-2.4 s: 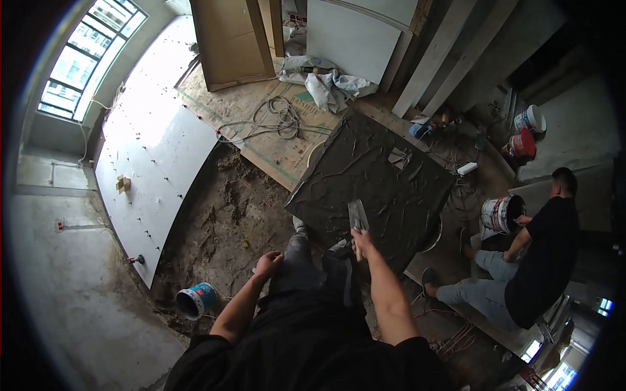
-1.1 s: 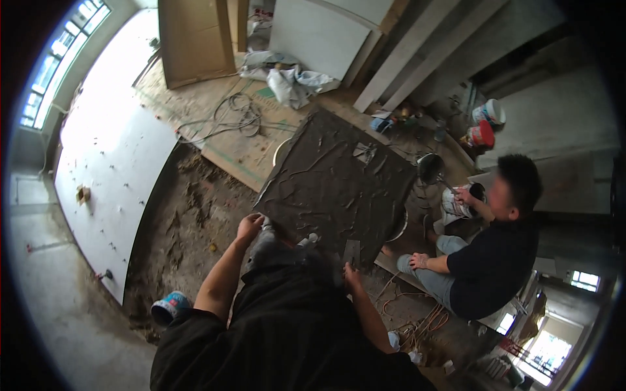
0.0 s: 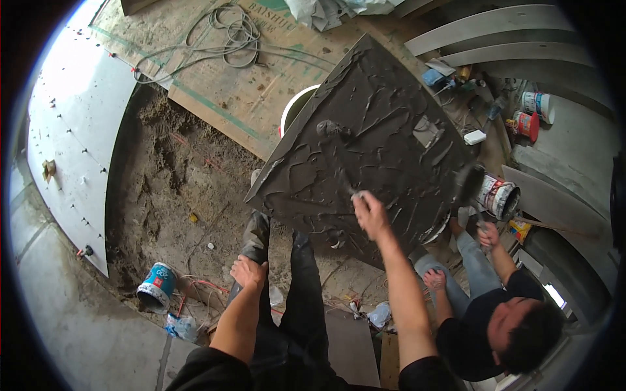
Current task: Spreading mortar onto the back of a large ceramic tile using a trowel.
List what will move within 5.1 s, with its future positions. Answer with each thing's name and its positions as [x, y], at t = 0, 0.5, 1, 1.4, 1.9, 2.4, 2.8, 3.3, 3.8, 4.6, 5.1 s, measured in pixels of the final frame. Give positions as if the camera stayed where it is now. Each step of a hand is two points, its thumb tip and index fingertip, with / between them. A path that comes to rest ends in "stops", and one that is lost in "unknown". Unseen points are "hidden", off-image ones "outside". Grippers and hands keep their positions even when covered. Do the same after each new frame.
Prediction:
metal trowel with wooden handle: [349, 186] [338, 192] [378, 124] [339, 176] [361, 196] [439, 167] [387, 242] [367, 263] [369, 283] [314, 238] [253, 227]
left hand: [263, 265]/[241, 262] [267, 271]/[245, 267] [261, 271]/[239, 268] [252, 268]/[230, 266] [249, 264]/[228, 260] [247, 263]/[224, 258] [246, 260]/[224, 251] [240, 259]/[219, 248] [238, 262]/[219, 252] [244, 267]/[225, 258] [247, 272]/[228, 264]
right hand: [354, 198]/[354, 205] [335, 201]/[343, 194] [375, 127]/[378, 138] [340, 206]/[347, 208] [361, 219]/[366, 222] [427, 168]/[420, 171] [370, 233]/[363, 236] [351, 269]/[341, 271] [359, 286]/[349, 289] [308, 258]/[310, 262] [255, 250]/[264, 253]

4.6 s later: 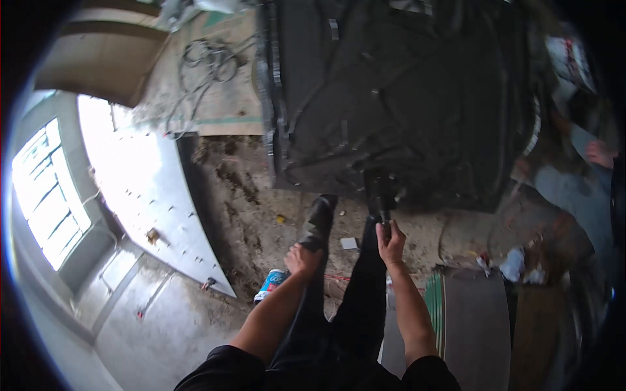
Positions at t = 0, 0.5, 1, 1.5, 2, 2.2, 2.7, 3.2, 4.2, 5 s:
metal trowel with wooden handle: [380, 195] [310, 207] [302, 210] [290, 200] [541, 226] [442, 126] [439, 135] [489, 138] [577, 209] [612, 232]
left hand: [321, 252]/[299, 248] [324, 257]/[304, 254] [325, 255]/[307, 254] [327, 250]/[311, 249] [322, 246]/[304, 245] [325, 245]/[306, 243] [322, 246]/[305, 244] [293, 229]/[292, 221] [293, 240]/[295, 232] [279, 225]/[283, 219]
right hand: [380, 223]/[386, 228] [319, 232]/[331, 232] [314, 235]/[328, 232] [298, 224]/[314, 223] [440, 194]/[435, 207] [410, 153]/[417, 170] [414, 168]/[421, 181] [459, 178]/[464, 192] [575, 213]/[567, 217] [609, 251]/[607, 249]

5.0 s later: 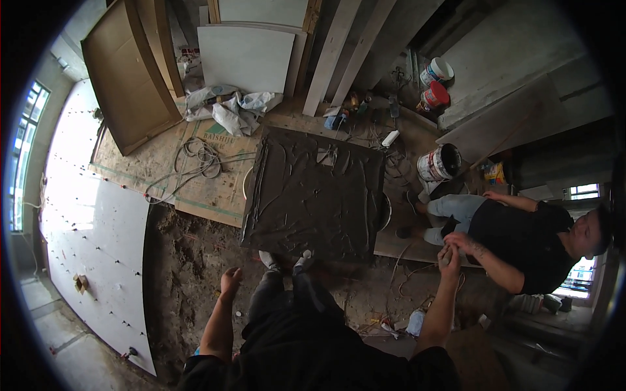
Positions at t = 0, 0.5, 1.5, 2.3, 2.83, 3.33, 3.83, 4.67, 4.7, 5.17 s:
left hand: [240, 269]/[240, 269] [265, 307]/[256, 312] [288, 314]/[271, 315] stops
right hand: [454, 242]/[450, 242] [362, 203]/[359, 204] [327, 150]/[328, 152] [333, 163]/[325, 149] [348, 164]/[340, 156] [348, 162]/[340, 156] [344, 170]/[341, 167] [342, 186]/[350, 172] [340, 185]/[346, 172] [323, 177]/[329, 168]

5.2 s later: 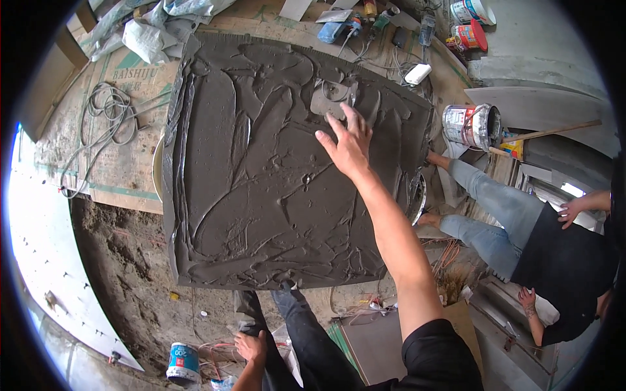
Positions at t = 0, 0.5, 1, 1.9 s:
left hand: [261, 335]/[240, 336] [264, 334]/[242, 337] [262, 333]/[243, 336] [210, 242]/[199, 234]
right hand: [317, 135]/[330, 117] [324, 133]/[340, 112] [356, 201]/[366, 188] [318, 306]/[325, 294]

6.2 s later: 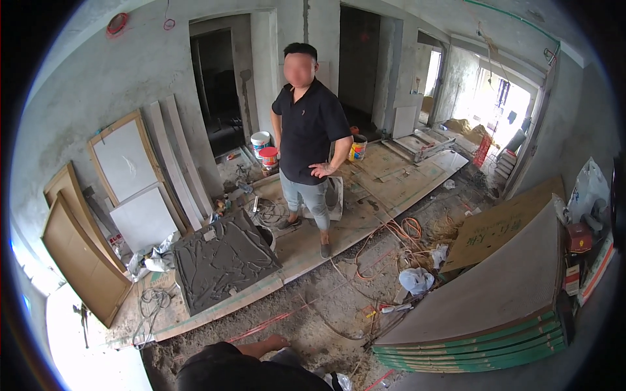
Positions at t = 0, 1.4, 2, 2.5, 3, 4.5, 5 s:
left hand: [288, 347]/[288, 347] [245, 370]/[243, 367] [233, 388]/outside [198, 360]/[202, 365] [203, 366]/[206, 364] [170, 385]/[174, 386] [166, 367]/[170, 369]

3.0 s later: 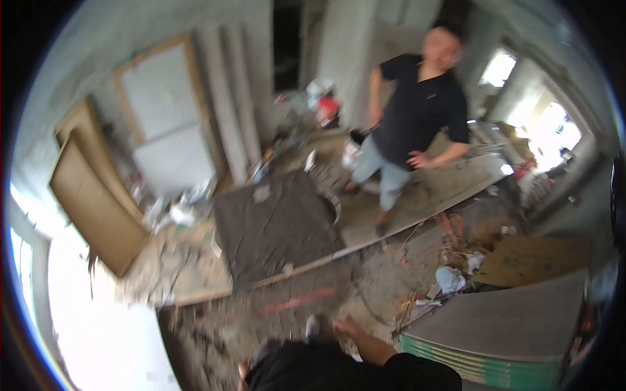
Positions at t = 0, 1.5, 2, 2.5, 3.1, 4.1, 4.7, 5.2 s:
left hand: [245, 352]/[247, 348] [200, 367]/[203, 367] [196, 347]/[200, 349] [160, 298]/[163, 299] [159, 231]/[161, 234] [204, 151]/[205, 154] [237, 144]/[237, 147] [253, 157]/[253, 160]
right hand: [332, 324]/[333, 328] [252, 296]/[253, 294] [259, 313]/[264, 315] [221, 269]/[227, 272] [233, 274]/[232, 276] [203, 231]/[204, 234] [228, 225]/[226, 224] [218, 226]/[219, 224]

